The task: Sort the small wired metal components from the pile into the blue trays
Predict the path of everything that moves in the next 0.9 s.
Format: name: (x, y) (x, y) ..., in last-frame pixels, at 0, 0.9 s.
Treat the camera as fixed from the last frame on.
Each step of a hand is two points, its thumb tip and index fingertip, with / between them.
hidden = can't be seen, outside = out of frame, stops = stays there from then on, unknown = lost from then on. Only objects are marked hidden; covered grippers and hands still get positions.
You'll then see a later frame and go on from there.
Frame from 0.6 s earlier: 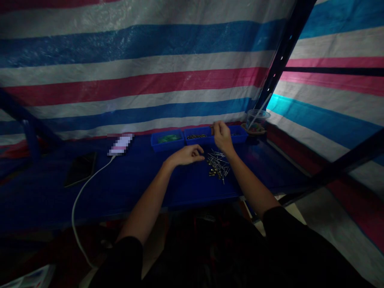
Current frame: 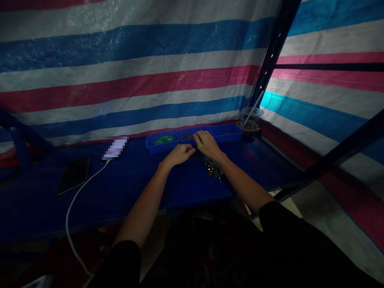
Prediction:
left hand: (197, 151)/(195, 155) (189, 143)/(189, 149)
right hand: (194, 135)/(194, 140) (191, 144)/(191, 150)

